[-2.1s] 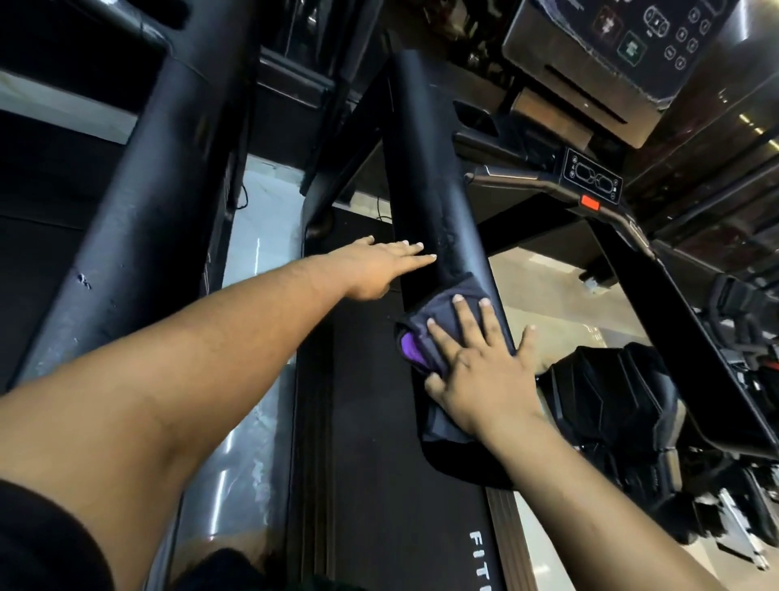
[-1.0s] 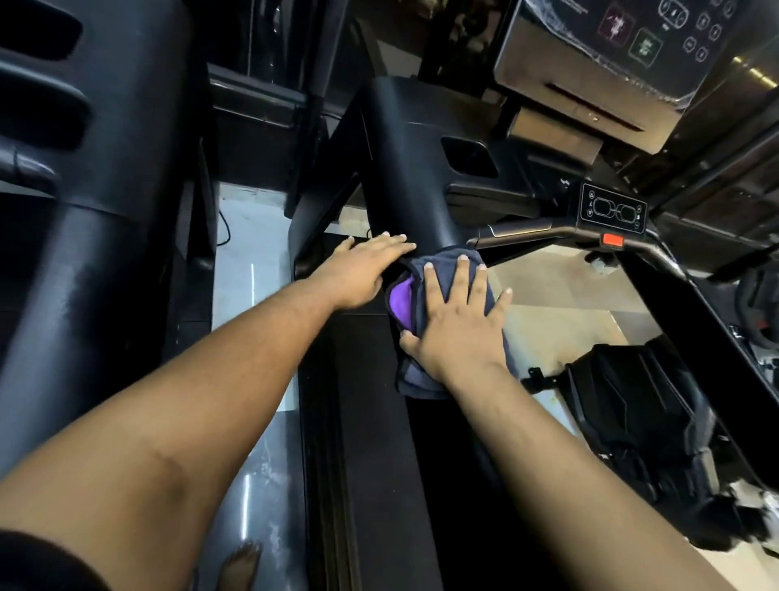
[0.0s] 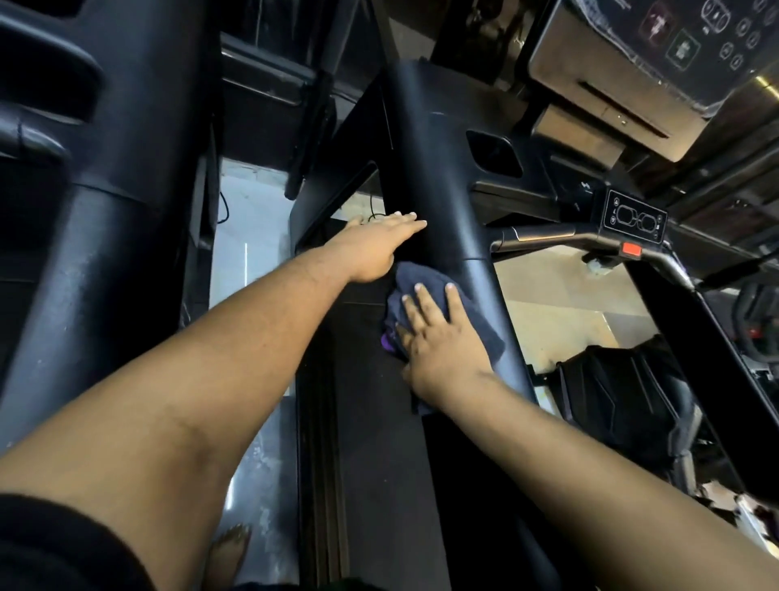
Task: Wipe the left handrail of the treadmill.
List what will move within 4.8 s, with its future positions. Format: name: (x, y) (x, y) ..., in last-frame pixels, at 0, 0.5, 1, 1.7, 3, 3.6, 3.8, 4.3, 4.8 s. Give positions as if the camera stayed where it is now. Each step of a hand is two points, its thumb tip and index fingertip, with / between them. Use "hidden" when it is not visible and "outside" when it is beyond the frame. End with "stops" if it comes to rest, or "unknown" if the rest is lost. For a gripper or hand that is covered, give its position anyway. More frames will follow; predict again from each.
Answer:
dark grey and purple cleaning cloth: (436, 327) (446, 384) (480, 393) (473, 422) (432, 185) (440, 281) (449, 311) (469, 392) outside
left hand: (379, 248)/(420, 219) (378, 277)/(423, 243) (395, 316)/(434, 268) (402, 360)/(435, 309) (375, 207)/(392, 163) (390, 253)/(413, 207) (395, 276)/(424, 229) (410, 345)/(439, 293) (453, 551)/(460, 466)
right hand: (400, 360)/(395, 316) (409, 421)/(401, 377) (462, 421)/(472, 347) (428, 449)/(432, 375) (397, 197)/(421, 144) (412, 303)/(408, 267) (420, 338)/(417, 297) (444, 432)/(435, 369) outside/(473, 585)

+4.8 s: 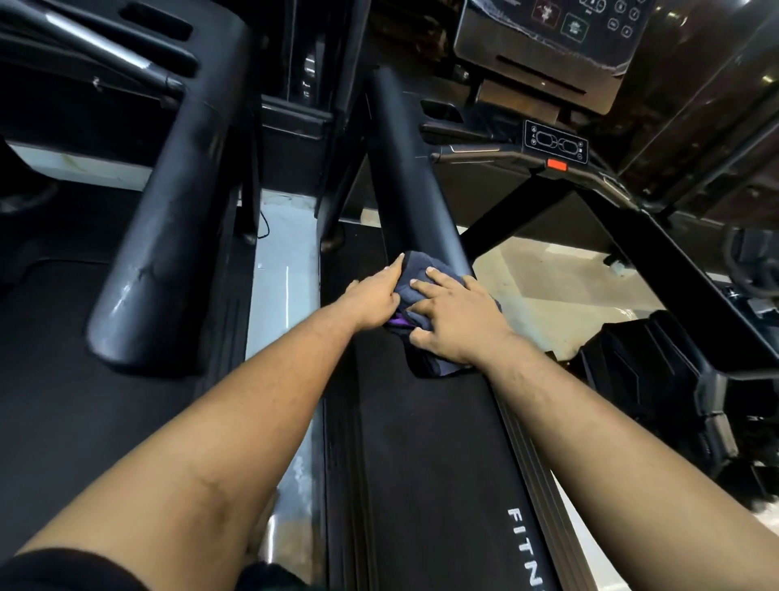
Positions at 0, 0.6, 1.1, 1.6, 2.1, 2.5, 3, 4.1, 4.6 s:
dark grey and purple cleaning cloth: (432, 305) (397, 452) (315, 435) (186, 305) (173, 291) (162, 278) (169, 243) (189, 261) (178, 220)
left hand: (395, 298)/(400, 255) (400, 421)/(414, 418) (300, 409)/(289, 379) (143, 277)/(136, 265) (93, 237)/(94, 215) (101, 238)/(76, 194) (112, 242)/(76, 198) (161, 245)/(116, 209) (180, 236)/(119, 199)
right hand: (412, 330)/(405, 310) (416, 429)/(434, 377) (339, 376)/(348, 382) (187, 288)/(214, 242) (133, 272)/(152, 221) (147, 253)/(149, 219) (151, 255)/(173, 218) (177, 279)/(188, 249) (170, 254)/(170, 219)

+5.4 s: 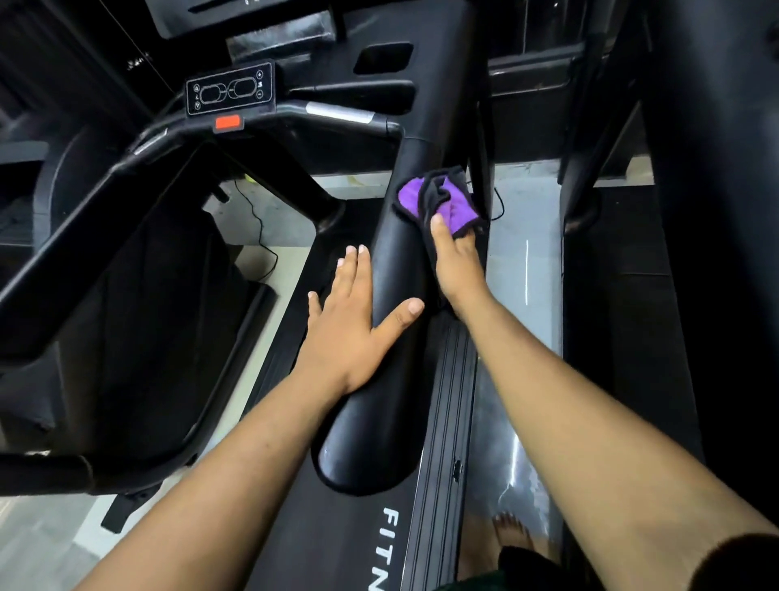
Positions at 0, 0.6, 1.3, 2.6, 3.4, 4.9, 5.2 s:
dark grey and purple cleaning cloth: (438, 205) (417, 381) (405, 253) (473, 178) (445, 96) (420, 162) (402, 203)
left hand: (416, 303)/(362, 247) (391, 323)/(346, 270) (403, 294)/(353, 240) (451, 152)/(401, 131) (452, 157)/(397, 126) (419, 267)/(360, 219) (411, 298)/(350, 245)
right hand: (435, 217)/(447, 202) (389, 409)/(409, 356) (384, 270)/(401, 236) (454, 179)/(441, 190) (436, 96)/(455, 100) (407, 174)/(435, 163) (391, 219)/(413, 185)

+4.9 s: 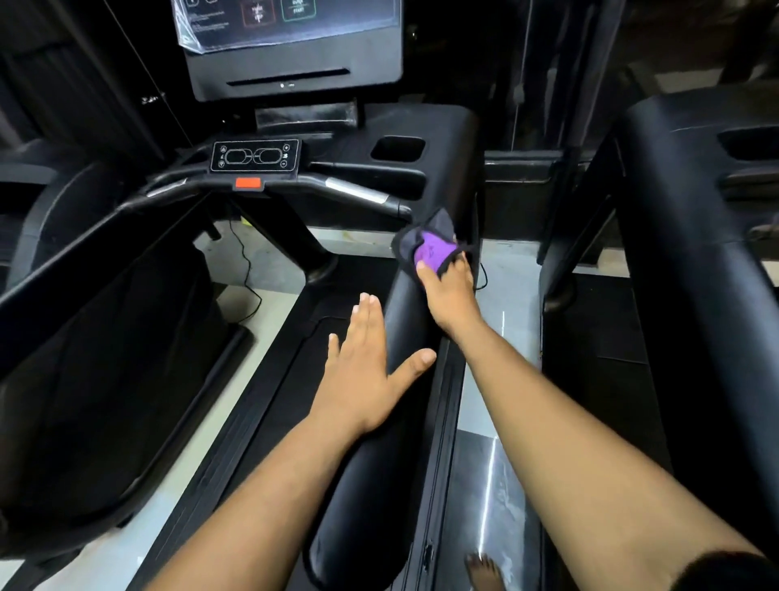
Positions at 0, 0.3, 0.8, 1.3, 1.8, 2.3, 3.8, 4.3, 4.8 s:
dark grey and purple cleaning cloth: (430, 246) (411, 283) (378, 426) (360, 565) (374, 480) (424, 302) (438, 191) (441, 170) (443, 161)
left hand: (430, 354)/(373, 296) (423, 386)/(361, 320) (362, 496)/(311, 402) (339, 562)/(319, 520) (333, 442)/(348, 429) (384, 277)/(379, 262) (422, 218)/(389, 196) (436, 184)/(398, 164) (430, 175)/(386, 151)
right hand: (418, 257)/(441, 247) (401, 298)/(422, 267) (366, 472)/(376, 412) outside/(346, 540) (390, 445)/(384, 421) (407, 250)/(433, 249) (422, 189)/(427, 170) (426, 170)/(433, 148) (425, 162)/(430, 137)

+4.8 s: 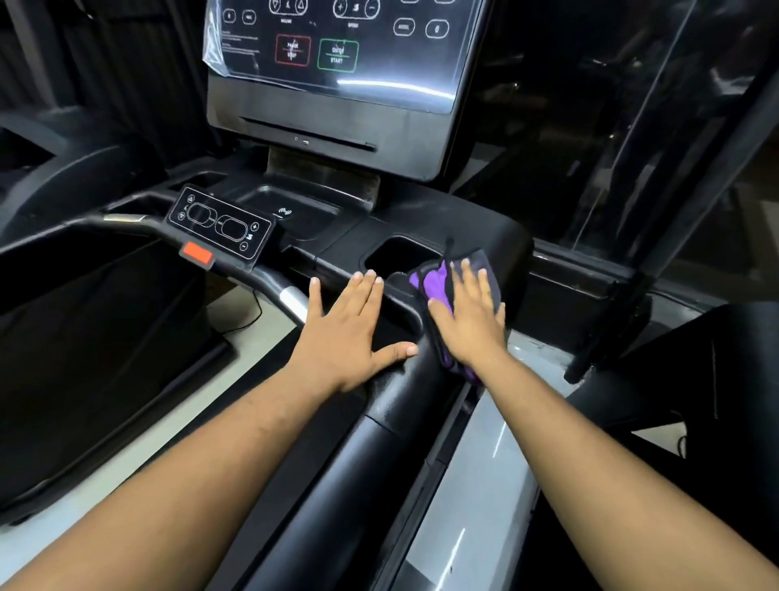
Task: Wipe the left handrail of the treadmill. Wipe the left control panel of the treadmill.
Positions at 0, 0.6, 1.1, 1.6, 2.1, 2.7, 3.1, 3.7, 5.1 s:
dark grey and purple cleaning cloth: (455, 302) (415, 253) (420, 292) (430, 329) (418, 389) (384, 429) (359, 466) outside outside
left hand: (414, 344)/(377, 275) (389, 306)/(341, 250) (385, 307)/(336, 242) (388, 306)/(354, 247) (372, 412)/(351, 316) outside/(278, 486) outside/(256, 484) outside unknown
right hand: (430, 298)/(450, 264) (389, 238)/(394, 210) (388, 324)/(369, 294) (410, 350)/(407, 304) (398, 397)/(400, 343) (361, 425)/(391, 374) (350, 476)/(359, 409) outside outside

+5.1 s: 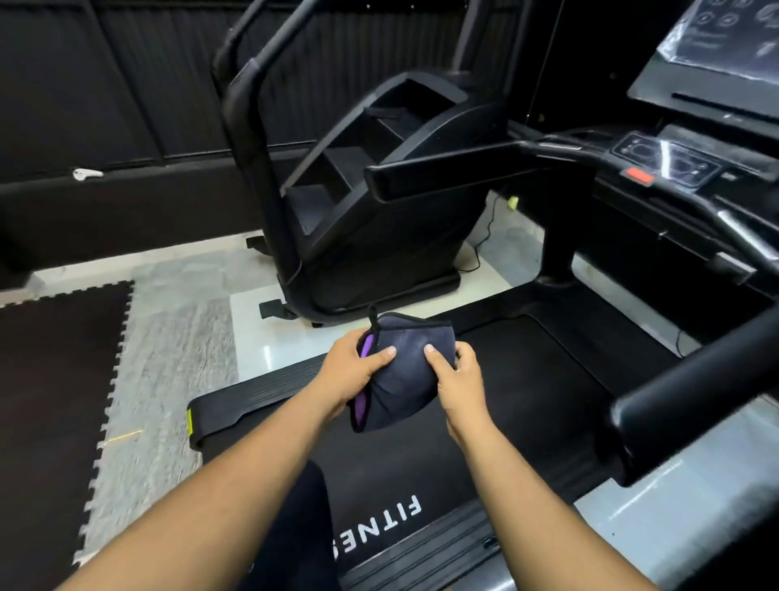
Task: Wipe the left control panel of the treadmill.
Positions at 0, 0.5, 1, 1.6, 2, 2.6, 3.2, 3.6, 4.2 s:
dark grey and purple cleaning cloth: (402, 369) (349, 293) (353, 193) (468, 217) (523, 270) (634, 367) (644, 403) (668, 363) (664, 384)
left hand: (398, 349)/(389, 333) (331, 257)/(334, 275) (347, 170)/(348, 177) (468, 203)/(467, 202) (521, 264)/(520, 245) (639, 355)/(631, 351) (639, 329)/(706, 325) (653, 323)/(733, 317) (659, 318)/(739, 311)
right hand: (429, 348)/(435, 351) (372, 280)/(375, 279) (378, 186)/(384, 188) (479, 221)/(506, 217) (532, 279)/(571, 276) (673, 368)/(732, 372) (580, 395)/(616, 379) (634, 367)/(692, 347) (601, 384)/(639, 371)

